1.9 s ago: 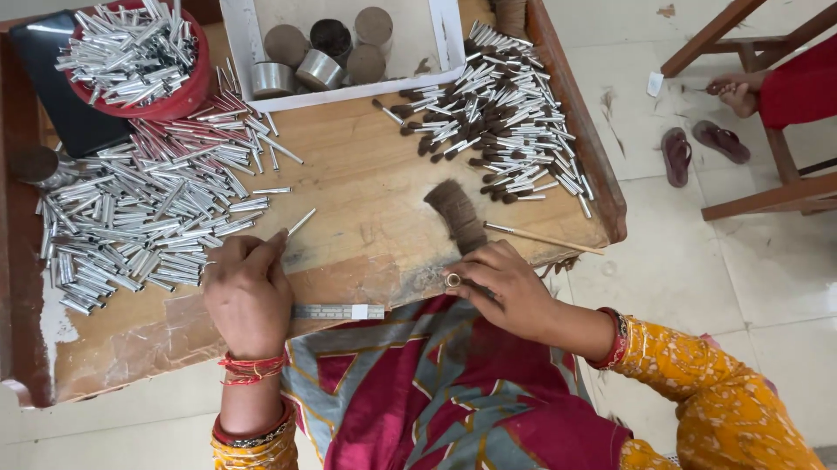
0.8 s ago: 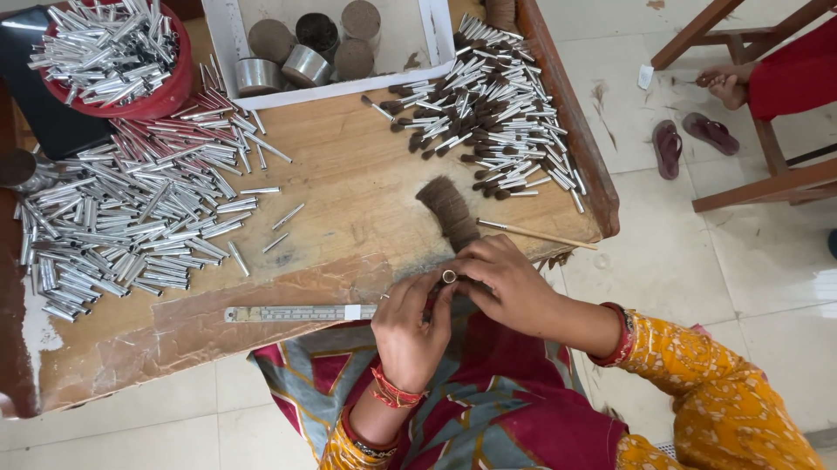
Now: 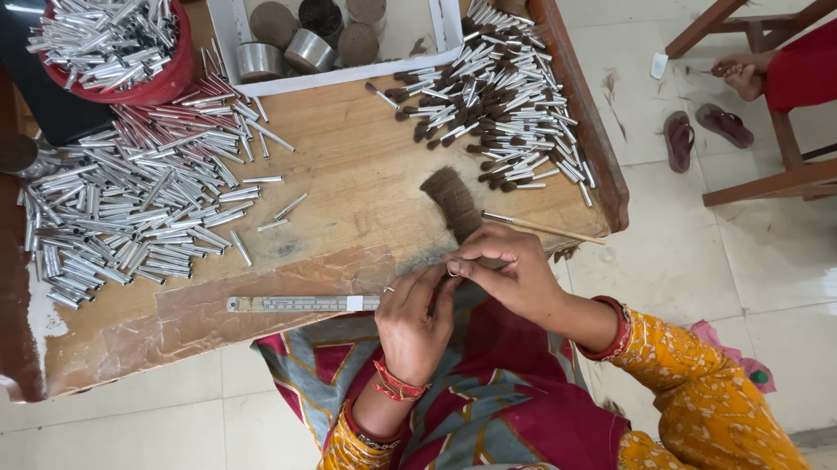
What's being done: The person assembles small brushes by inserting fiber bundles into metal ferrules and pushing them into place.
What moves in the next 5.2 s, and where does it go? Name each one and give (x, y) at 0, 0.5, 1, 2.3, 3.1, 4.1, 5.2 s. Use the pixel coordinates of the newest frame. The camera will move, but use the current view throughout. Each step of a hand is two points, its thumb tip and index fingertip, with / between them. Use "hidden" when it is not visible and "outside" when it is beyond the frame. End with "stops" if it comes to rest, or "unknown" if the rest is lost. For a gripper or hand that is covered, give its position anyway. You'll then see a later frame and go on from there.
silver metal ferrule: (272, 225) (272, 225) (272, 225) (250, 240) (447, 329) stops
small brown fiber tuft: (452, 268) (468, 318) (475, 315) (474, 317) (468, 331) (470, 327) (474, 328)
left hand: (449, 283)/(439, 264) (457, 320)/(471, 313) (454, 323)/(459, 321) (272, 227)/(263, 226) (444, 320)/(440, 315) (446, 321)/(438, 315) (450, 326)/(444, 319)
right hand: (457, 273)/(451, 260) (486, 317)/(477, 307) (502, 312)/(490, 304) (490, 320)/(474, 309) (490, 333)/(476, 319) (480, 334)/(462, 313) (485, 339)/(469, 314)

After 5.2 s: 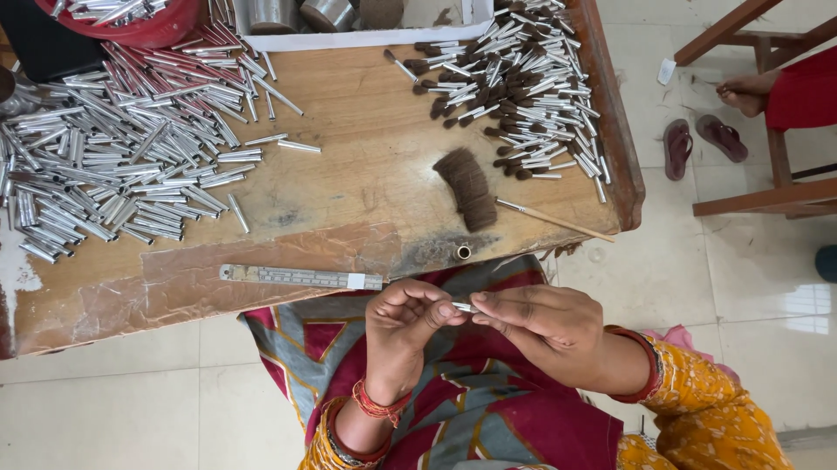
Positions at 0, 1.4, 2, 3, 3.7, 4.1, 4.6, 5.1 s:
wooden stick with metal tip: (555, 221) (551, 225) (503, 296) (552, 198) stops
silver metal ferrule: (459, 307) (416, 267) (430, 273) (456, 284) (459, 287) (451, 295) (398, 284) (395, 277)
small brown fiber tuft: (476, 309) (436, 274) hidden hidden hidden (449, 286) (385, 282) (381, 275)
left hand: (450, 307)/(443, 299) (417, 273)/(415, 263) (430, 280)/(422, 271) (460, 294)/(451, 285) (465, 301)/(453, 287) (447, 335)/(449, 321) (348, 293)/(337, 273) (352, 289)/(343, 268)
right hand: (487, 321)/(476, 294) (544, 237)/(534, 211) (502, 299)/(479, 281) (468, 287)/(463, 273) (472, 291)/(468, 277) (459, 306)/(459, 292) (416, 295)/(395, 281) (412, 291)/(393, 278)

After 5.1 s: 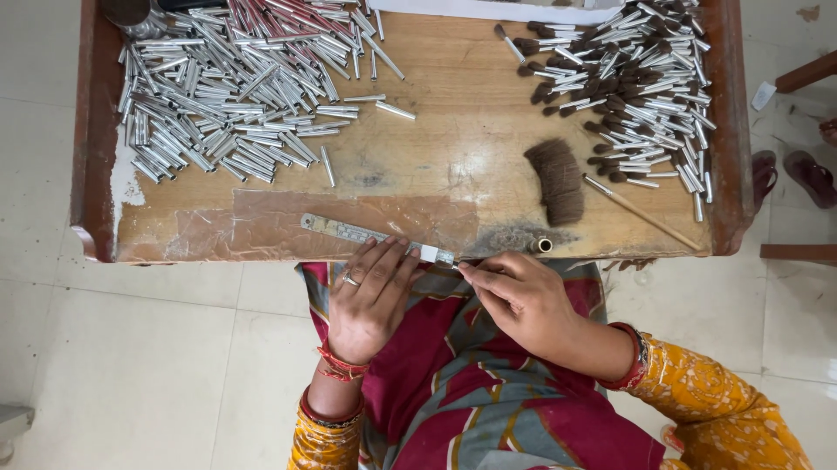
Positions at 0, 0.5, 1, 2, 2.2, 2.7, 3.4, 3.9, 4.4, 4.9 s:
small brass shaping cup: (544, 244) (544, 244) (544, 244) (544, 244) (544, 244) (544, 244) (544, 244) (544, 244) (545, 257) (543, 262)
silver metal ferrule: (460, 266) (630, 174) hidden hidden hidden hidden hidden hidden hidden hidden
small brown fiber tuft: hidden hidden hidden (569, 248) (559, 253) (554, 250) (552, 305) (539, 309) (547, 262) (539, 261)
left hand: (416, 270)/(415, 248) (477, 235)/(475, 212) (561, 210)/(571, 173) (555, 240)/(575, 156) (552, 224)/(573, 149) (496, 230)/(488, 184) (544, 305)/(543, 303) (534, 311)/(535, 313) (532, 268)/(535, 243) (528, 270)/(536, 255)
right hand: (473, 284)/(460, 267) (634, 194)/(632, 174) (597, 264)/(577, 242) (576, 265)/(574, 255) (575, 269)/(574, 260) (572, 273)/(561, 250) (566, 320)/(567, 301) (560, 317)/(559, 302) (560, 268)/(553, 258) (550, 275)/(545, 253)

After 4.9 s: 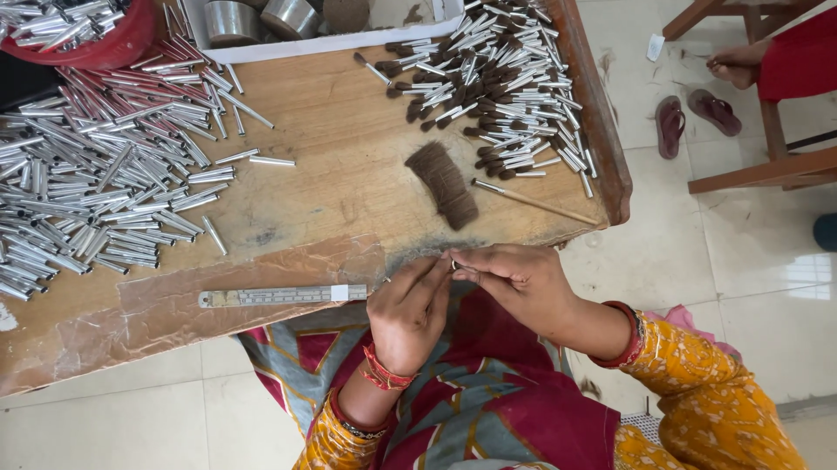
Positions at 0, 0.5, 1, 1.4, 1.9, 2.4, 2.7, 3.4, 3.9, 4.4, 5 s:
left hand: (444, 275)/(444, 261) (444, 289)/(421, 249) (445, 293)/(424, 243) (257, 236)/(242, 230) (239, 215)/(235, 197) (261, 216)/(257, 209) (331, 253)/(316, 240) (459, 276)/(435, 254) (454, 271)/(439, 256) (439, 271)/(434, 253) (450, 288)/(438, 268)
right hand: (468, 274)/(457, 254) (466, 298)/(450, 264) (465, 298)/(455, 268) (460, 277)/(451, 257) (460, 276)/(448, 253) (455, 275)/(447, 253) (453, 273)/(446, 252) (464, 276)/(448, 248) (462, 273)/(449, 248) (454, 274)/(443, 244) (469, 262)/(464, 257)

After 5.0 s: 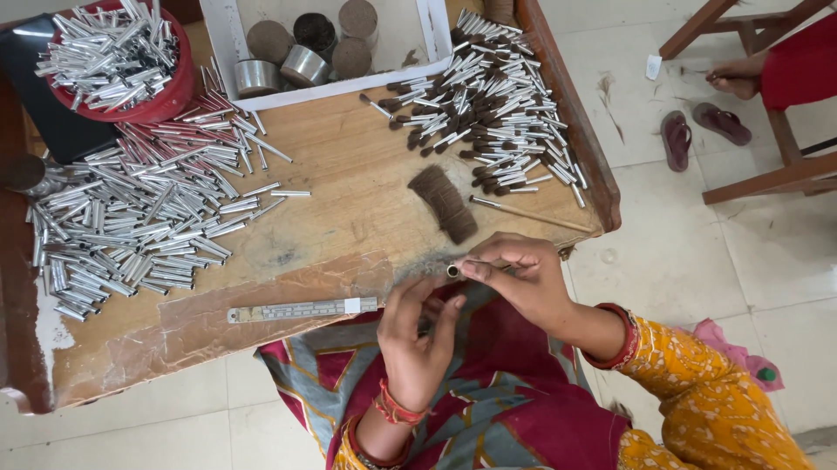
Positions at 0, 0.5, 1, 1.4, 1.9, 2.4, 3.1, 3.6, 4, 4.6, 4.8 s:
silver metal ferrule: hidden hidden hidden hidden hidden hidden (431, 327) (452, 329) (443, 323) (452, 326) (454, 326)
small brown fiber tuft: (460, 265) (463, 324) (462, 319) (467, 341) (460, 325) (472, 311) (459, 320) (464, 334) (454, 326) (464, 329) (480, 329)
left hand: (454, 298)/(442, 280) (453, 327)/(465, 324) (443, 327)/(447, 327) (454, 337)/(455, 336) (430, 318)/(430, 318) (262, 168)/(245, 168) (428, 323)/(427, 305) (442, 325)/(439, 321) (435, 318)/(431, 314) (441, 322)/(437, 317) (444, 326)/(437, 318)
right hand: (472, 273)/(466, 269) (478, 323)/(468, 316) (487, 324)/(478, 316) (481, 343)/(457, 323) (480, 329)/(463, 319) (492, 316)/(478, 305) (479, 329)/(468, 319) (481, 333)/(470, 321) (468, 329)/(457, 316) (472, 336)/(456, 316) (465, 344)/(456, 296)

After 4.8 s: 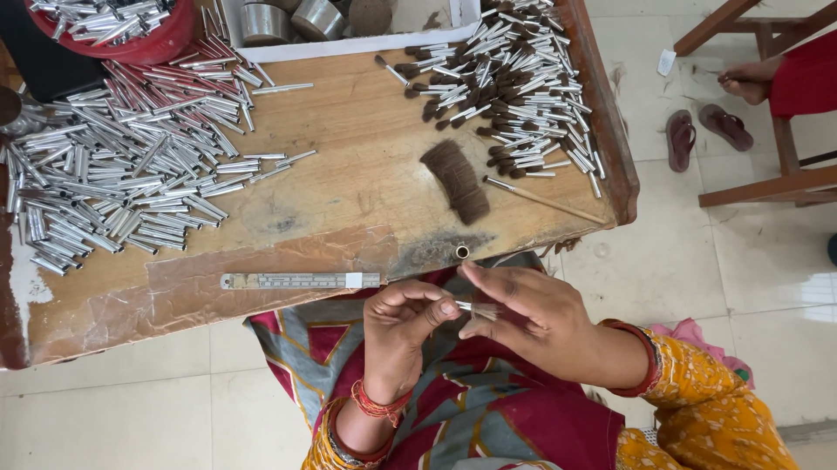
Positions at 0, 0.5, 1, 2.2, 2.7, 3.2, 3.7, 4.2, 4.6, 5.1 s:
wooden stick with metal tip: (544, 201) (544, 201) (544, 201) (512, 281) (507, 283) (560, 206) (555, 197) stops
silver metal ferrule: (458, 305) (460, 305) (460, 301) (413, 258) (434, 264) (438, 267) (464, 279) (466, 278) (453, 298) (407, 284)
small brown fiber tuft: (485, 311) (478, 308) (476, 302) (439, 266) hidden hidden hidden hidden (451, 287) (390, 286)
left hand: (448, 305)/(441, 296) (448, 307)/(443, 298) (447, 305)/(442, 295) (409, 262)/(407, 253) (433, 270)/(426, 260) (446, 279)/(440, 266) (465, 295)/(458, 284) (469, 296)/(464, 283) (449, 310)/(441, 306) (353, 297)/(338, 271)
right hand: (473, 326)/(468, 276) (484, 324)/(474, 297) (475, 331)/(474, 292) (513, 282)/(491, 269) (510, 286)/(483, 270) (534, 218)/(529, 204) (471, 279)/(470, 271) (475, 275)/(473, 273) (462, 304)/(461, 295) (426, 294)/(406, 281)

